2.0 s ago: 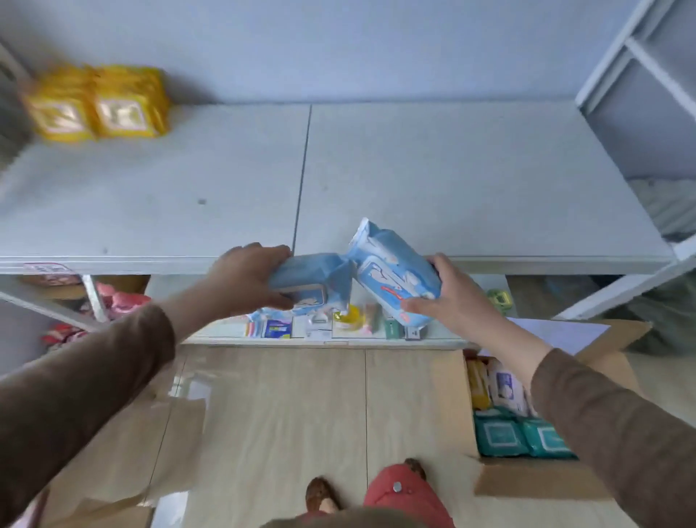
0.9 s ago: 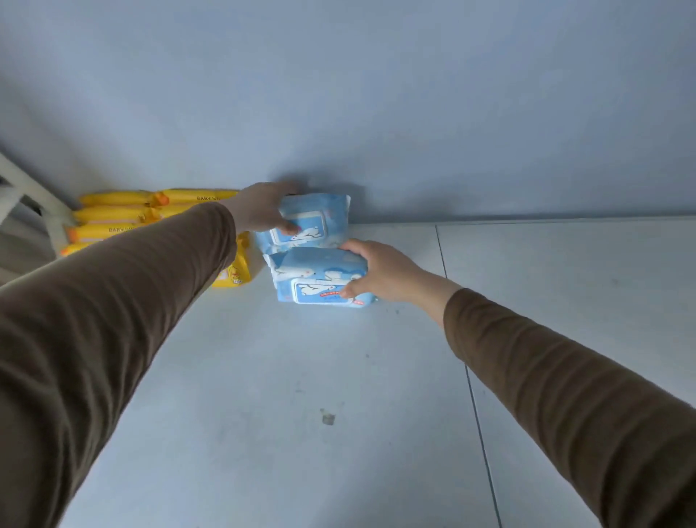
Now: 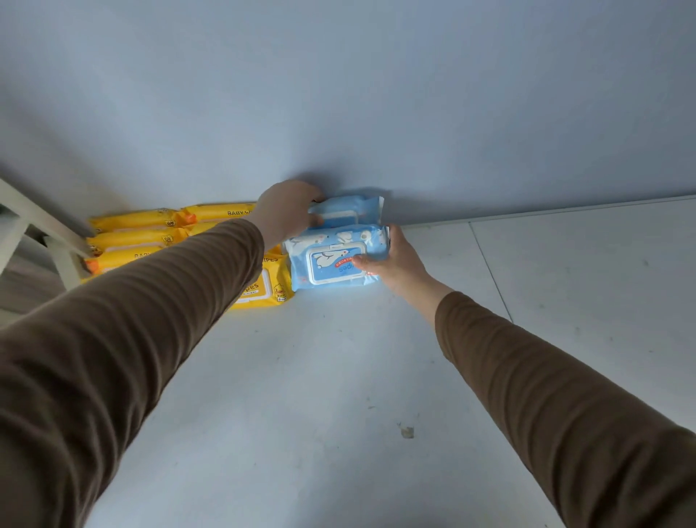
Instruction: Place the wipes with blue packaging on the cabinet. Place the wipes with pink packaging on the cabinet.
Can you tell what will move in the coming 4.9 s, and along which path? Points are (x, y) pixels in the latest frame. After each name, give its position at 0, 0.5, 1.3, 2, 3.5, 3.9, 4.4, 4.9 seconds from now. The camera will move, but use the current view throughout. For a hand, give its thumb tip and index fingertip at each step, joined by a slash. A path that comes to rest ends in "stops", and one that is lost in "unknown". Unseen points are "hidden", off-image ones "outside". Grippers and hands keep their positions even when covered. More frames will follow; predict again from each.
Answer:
blue wipes pack: (336, 258) (345, 259) (371, 262) stops
pink wipes pack: (694, 511) (694, 511) (694, 511) (694, 511) outside outside (685, 450) (466, 229)
pink wipes pack: hidden hidden hidden outside outside outside outside (561, 263)
left hand: (321, 218)/(321, 197) (360, 231)/(360, 219) outside outside outside outside (611, 433)/(606, 413) (442, 232)/(433, 217)
right hand: (349, 260)/(372, 238) (416, 289)/(433, 260) outside outside outside outside outside (573, 266)/(563, 258)

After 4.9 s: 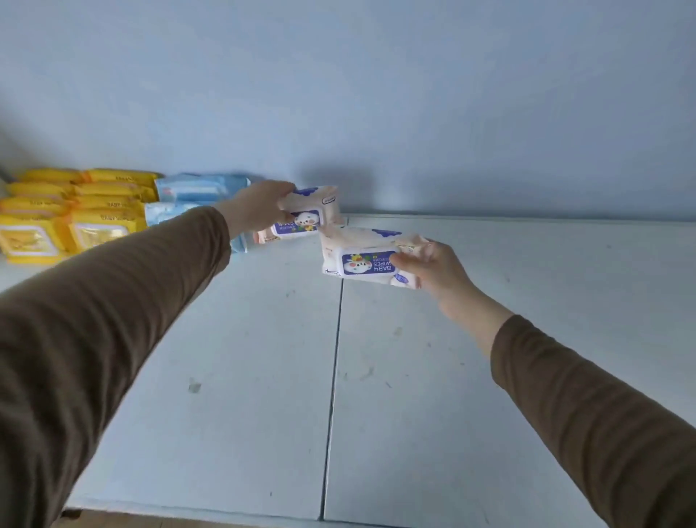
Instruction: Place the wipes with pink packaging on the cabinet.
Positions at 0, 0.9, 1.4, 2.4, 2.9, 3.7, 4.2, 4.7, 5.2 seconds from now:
pink wipes pack: (298, 216) (301, 195) (300, 194) (298, 204) (297, 188) stops
pink wipes pack: (372, 258) (307, 228) (323, 222) (383, 207) (381, 193) stops
left hand: (290, 218)/(290, 204) (270, 193)/(264, 192) (271, 188)/(264, 190) (292, 214)/(289, 185) (375, 388)/(368, 355) outside outside outside outside
right hand: (392, 265)/(390, 256) (321, 226)/(323, 211) (339, 220)/(343, 210) (398, 224)/(425, 208) (470, 413)/(480, 375) outside outside outside outside

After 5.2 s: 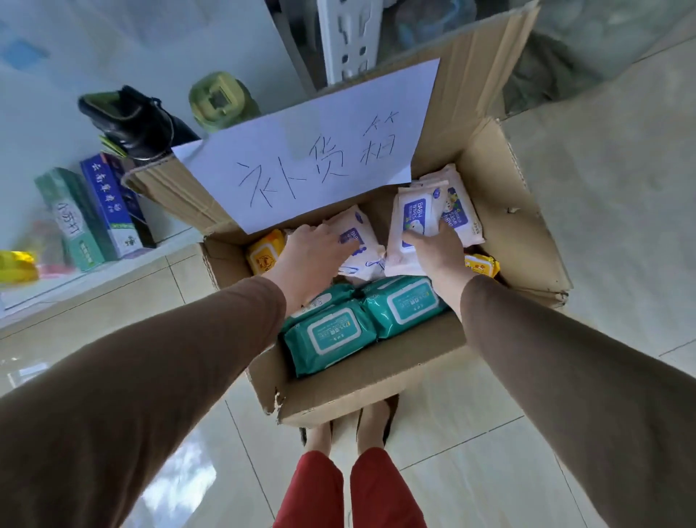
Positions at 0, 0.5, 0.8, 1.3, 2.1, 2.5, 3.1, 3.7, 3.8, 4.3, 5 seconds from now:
pink wipes pack: (350, 245) outside hidden hidden hidden hidden hidden hidden hidden hidden hidden
pink wipes pack: (415, 226) (11, 393) hidden hidden hidden hidden hidden hidden hidden hidden hidden
left hand: (328, 266)/(349, 247) outside unknown
right hand: (402, 231)/(413, 227) outside/(34, 441) unknown

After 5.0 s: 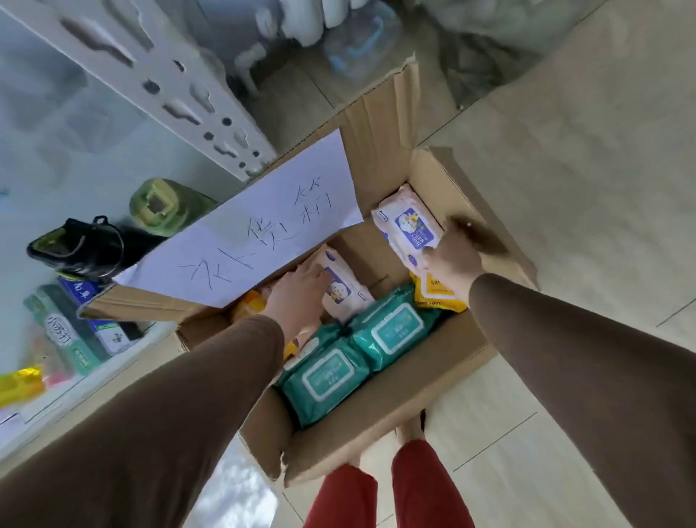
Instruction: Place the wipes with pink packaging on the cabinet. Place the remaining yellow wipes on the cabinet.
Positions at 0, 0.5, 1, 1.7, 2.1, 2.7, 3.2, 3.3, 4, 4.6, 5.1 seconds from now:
pink wipes pack: (410, 229) (398, 232) (397, 238) hidden hidden hidden hidden hidden hidden hidden hidden
left hand: (314, 304)/(328, 278) (327, 282)/(341, 270) (311, 303)/(333, 280) unknown
right hand: (426, 249)/(447, 231) (398, 253)/(425, 235) (392, 260)/(405, 243) unknown

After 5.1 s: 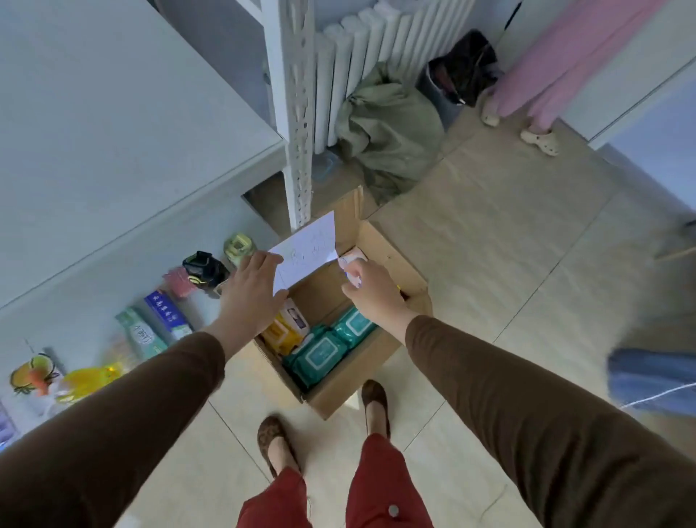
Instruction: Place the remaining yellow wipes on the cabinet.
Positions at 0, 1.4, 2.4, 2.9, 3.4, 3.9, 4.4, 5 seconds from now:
yellow wipes pack: (278, 333) (283, 337) (237, 336) outside outside hidden hidden hidden
yellow wipes pack: hidden (376, 296) (317, 297) outside outside hidden hidden hidden
left hand: (285, 292)/(280, 261) (275, 329)/(280, 318) (249, 343)/(229, 333) outside outside unknown
right hand: (347, 283)/(347, 271) (383, 288)/(381, 282) (314, 287)/(318, 286) outside outside outside outside outside

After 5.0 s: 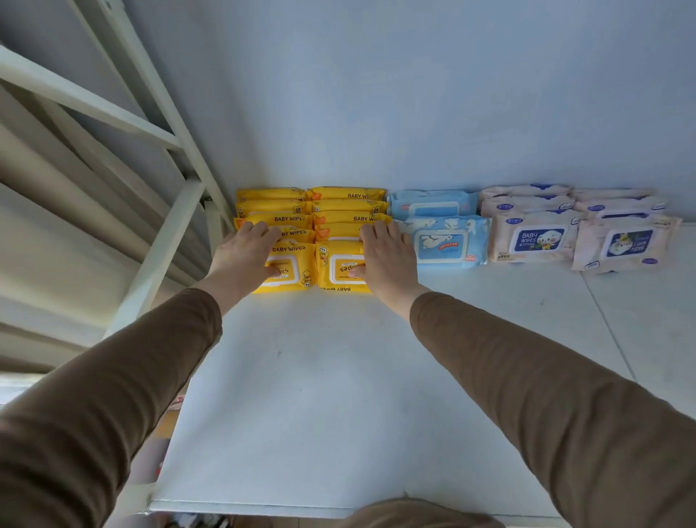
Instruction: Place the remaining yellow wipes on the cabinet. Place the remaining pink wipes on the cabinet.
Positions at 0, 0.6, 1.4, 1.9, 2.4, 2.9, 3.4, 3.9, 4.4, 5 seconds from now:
pink wipes pack: outside outside outside outside outside outside outside outside outside (593, 284)
pink wipes pack: outside outside outside outside outside outside outside outside outside (684, 268)
left hand: (280, 273)/(278, 238) (485, 324)/(492, 291) outside outside outside outside outside outside outside (603, 299)/(584, 282)
right hand: (349, 272)/(364, 239) (597, 379)/(599, 357) outside outside outside outside outside outside outside outside

